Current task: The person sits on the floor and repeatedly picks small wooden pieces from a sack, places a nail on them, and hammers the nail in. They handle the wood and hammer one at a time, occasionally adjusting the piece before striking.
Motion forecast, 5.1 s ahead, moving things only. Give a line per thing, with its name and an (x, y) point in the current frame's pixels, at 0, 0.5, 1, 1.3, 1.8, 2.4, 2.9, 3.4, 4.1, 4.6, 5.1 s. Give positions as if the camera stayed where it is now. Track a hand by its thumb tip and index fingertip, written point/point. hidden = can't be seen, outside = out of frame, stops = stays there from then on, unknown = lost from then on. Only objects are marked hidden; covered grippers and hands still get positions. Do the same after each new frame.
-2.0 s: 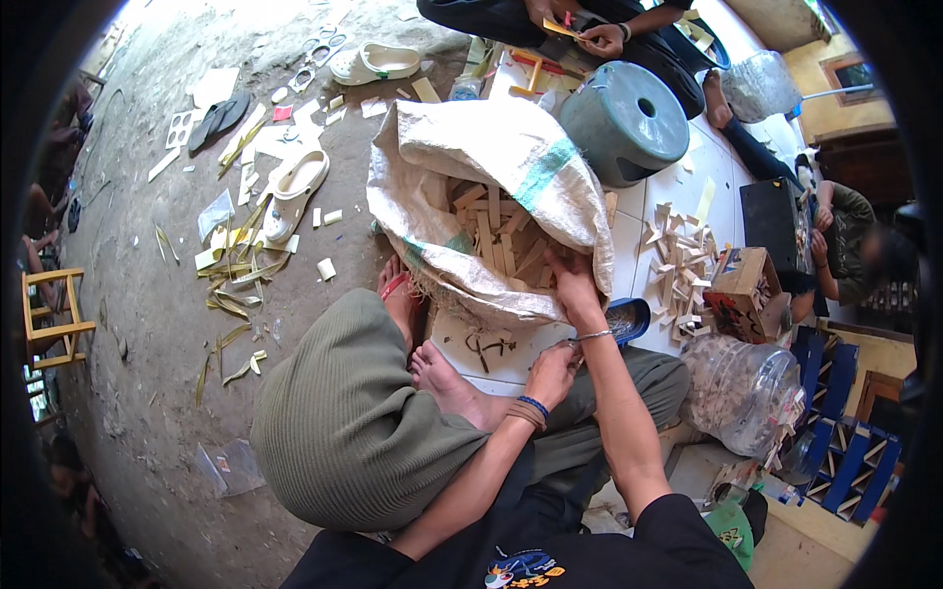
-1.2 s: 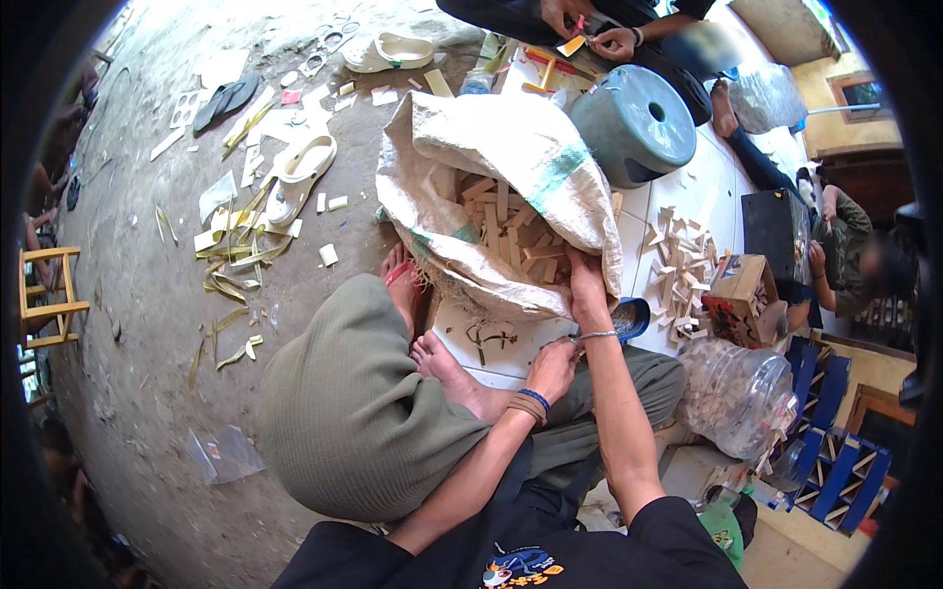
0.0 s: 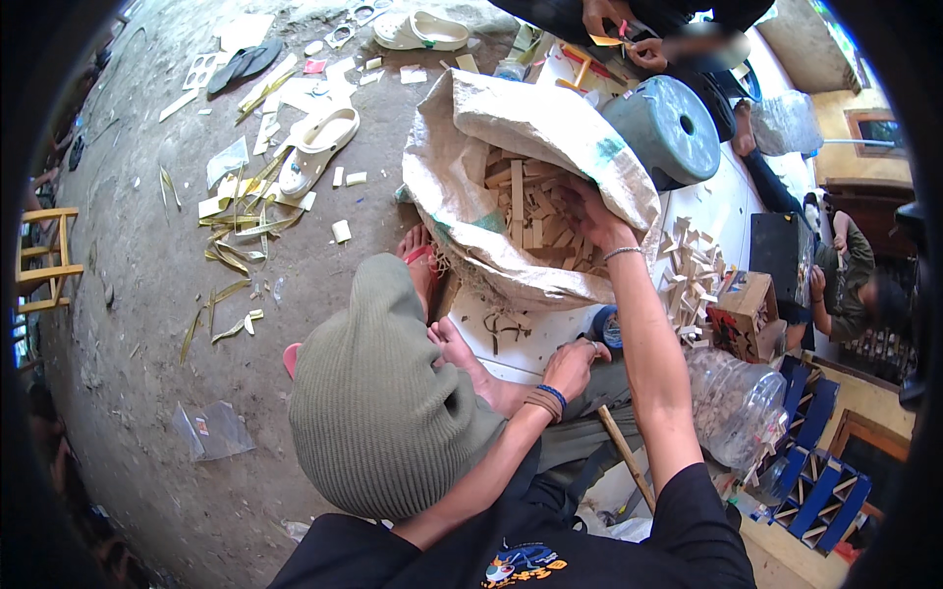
long wooden strip: hidden hidden hidden (585, 234) (605, 328) (581, 335) (559, 328) (537, 332) (533, 333) (528, 332) hidden
left hand: (588, 358)/(604, 355) (586, 357)/(596, 355) (586, 355)/(592, 354) (588, 355)/(597, 349) (558, 324)/(562, 307) (579, 337)/(590, 319) (558, 333)/(551, 322) (535, 327)/(525, 322) (530, 330)/(518, 325) (528, 329)/(514, 322) (533, 327)/(523, 321)
right hand: (571, 177)/(564, 177) (544, 209)/(564, 189) (556, 204)/(569, 196) (587, 242)/(580, 239) (615, 332)/(609, 324) (598, 333)/(588, 327) (588, 329)/(577, 323) (551, 334)/(558, 334) (544, 334)/(556, 335) (541, 337)/(551, 335) (539, 336)/(542, 338)

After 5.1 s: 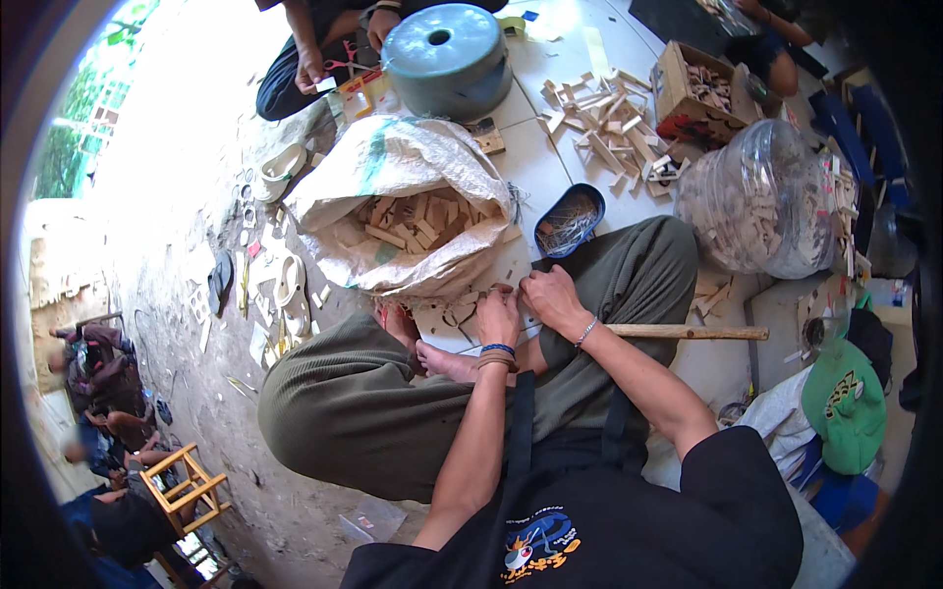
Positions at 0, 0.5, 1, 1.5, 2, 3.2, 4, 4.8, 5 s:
long wooden strip: hidden hidden hidden hidden hidden hidden (508, 270) (519, 294) (523, 285)
short pale wooden piece: hidden hidden hidden hidden hidden hidden (536, 254) (557, 258) (554, 274)
left hand: (514, 290)/(506, 290) (522, 287)/(519, 283) (526, 284)/(524, 281) (524, 286)/(523, 283) (530, 278)/(527, 274) (558, 270)/(556, 265) (530, 260)/(494, 245) (500, 267)/(495, 258) (501, 267)/(491, 258)
right hand: (522, 293)/(528, 292) (531, 290)/(534, 286) (534, 285)/(537, 282) (531, 284)/(538, 279) (535, 275)/(543, 271) (570, 264)/(577, 260) (555, 241)/(555, 229) (553, 264)/(550, 253) (549, 282)/(549, 265)

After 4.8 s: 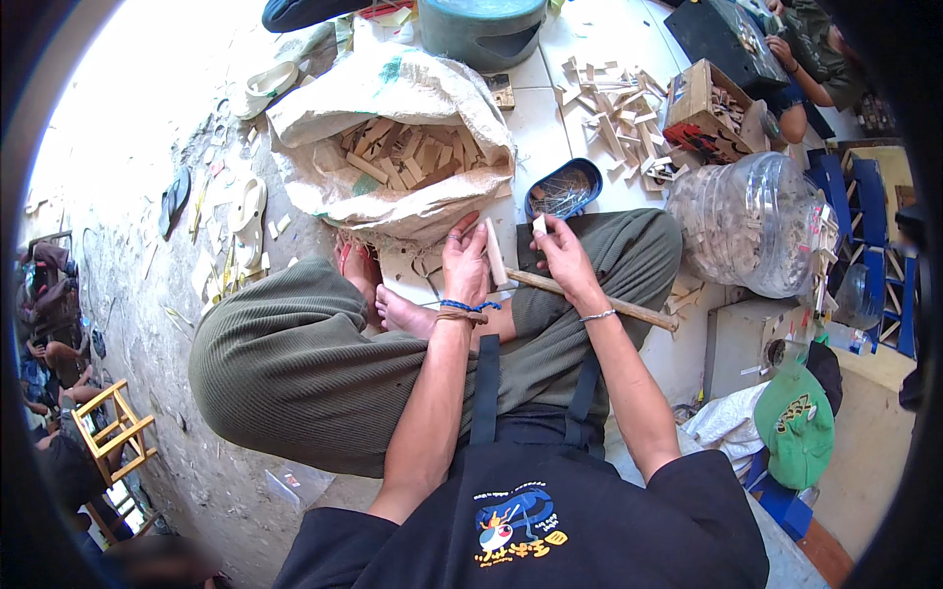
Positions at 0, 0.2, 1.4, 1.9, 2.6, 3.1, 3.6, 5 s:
left hand: (482, 223)/(476, 213) (483, 224)/(472, 213) (523, 234)/(519, 218) stops
right hand: (536, 231)/(534, 220) (529, 248)/(530, 232) (541, 226)/(538, 224) (538, 224)/(538, 223) (538, 226)/(537, 224) (552, 217)/(551, 212) (583, 177)/(577, 177) (564, 204)/(560, 197)

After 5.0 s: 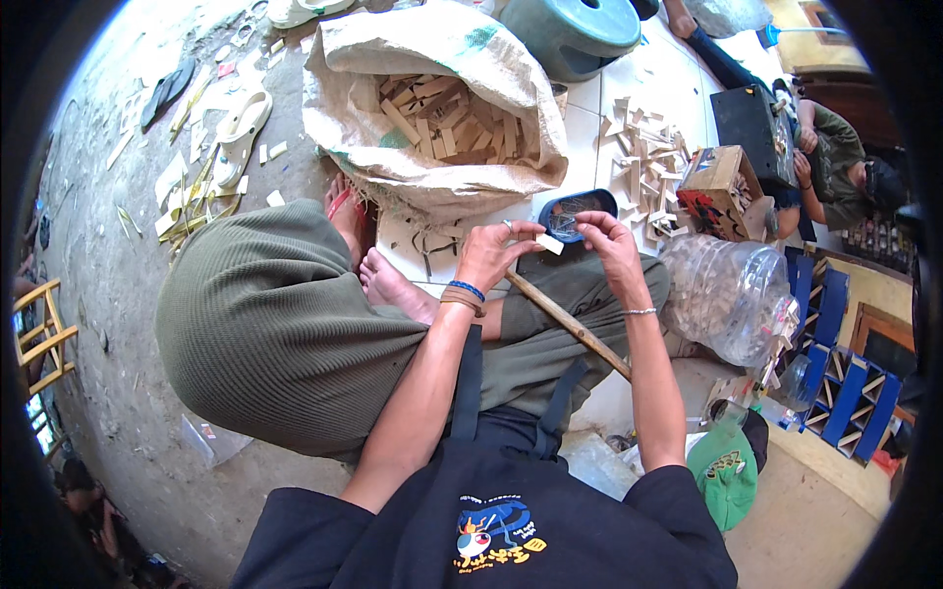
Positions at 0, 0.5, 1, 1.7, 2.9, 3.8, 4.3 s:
right hand: (579, 226)/(575, 219) (554, 234)/(548, 225) (552, 234)/(554, 228) (549, 238)/(550, 230) (548, 232)/(547, 226) (542, 234)/(546, 234) (556, 232)/(560, 238)

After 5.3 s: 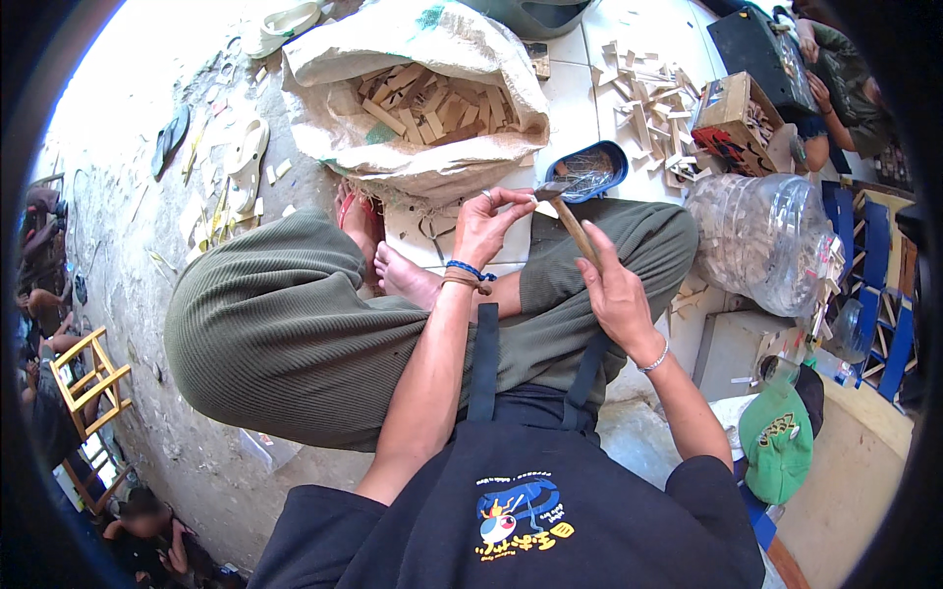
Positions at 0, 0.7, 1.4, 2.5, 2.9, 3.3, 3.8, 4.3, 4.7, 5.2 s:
wooden-handled hammer: (579, 237) (570, 233) (577, 231) (574, 230) (576, 229) (567, 228) (592, 218) (592, 217) (589, 220) (559, 234)
right hand: (582, 263)/(588, 227) (582, 263)/(578, 222) (582, 264)/(582, 224) (583, 262)/(586, 217) (583, 259)/(586, 213) (580, 261)/(581, 216) (594, 258)/(602, 212) (594, 253)/(601, 206) (588, 259)/(597, 214) (581, 262)/(579, 216)

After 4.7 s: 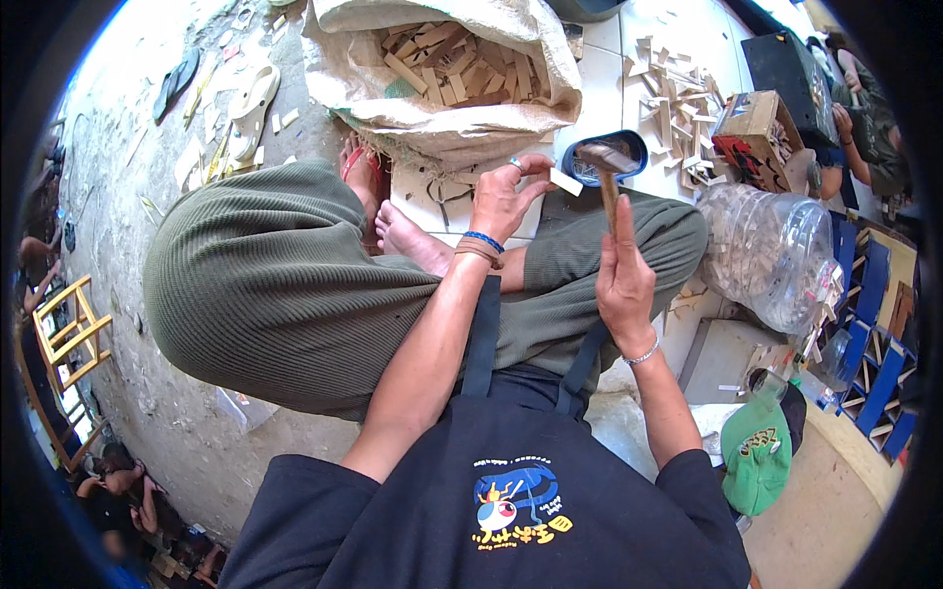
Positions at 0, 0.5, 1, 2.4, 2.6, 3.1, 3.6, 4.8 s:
wooden-handled hammer: (611, 203) (579, 213) (595, 218) (612, 291) stops
long wooden strip: hidden hidden hidden (501, 172) (496, 175) (528, 183) (523, 171) hidden
short pale wooden piece: (566, 181) (568, 185) (562, 181) (522, 176) (524, 175) (540, 182) (531, 182) hidden
short pale wooden piece: hidden hidden hidden hidden hidden (572, 184) (560, 186) (547, 177)
left hand: (552, 184)/(547, 163) (551, 184)/(547, 163) (552, 185)/(546, 164) (513, 184)/(504, 160) (509, 180)/(499, 157) (541, 193)/(534, 172) (533, 184)/(529, 162) (543, 192)/(542, 166)
right hand: (600, 244)/(617, 199) (592, 246)/(598, 199) (596, 254)/(605, 215) (546, 161)/(554, 148) (541, 150)/(546, 135) (581, 178)/(577, 178) (571, 187)/(565, 178) (555, 169)/(550, 166)

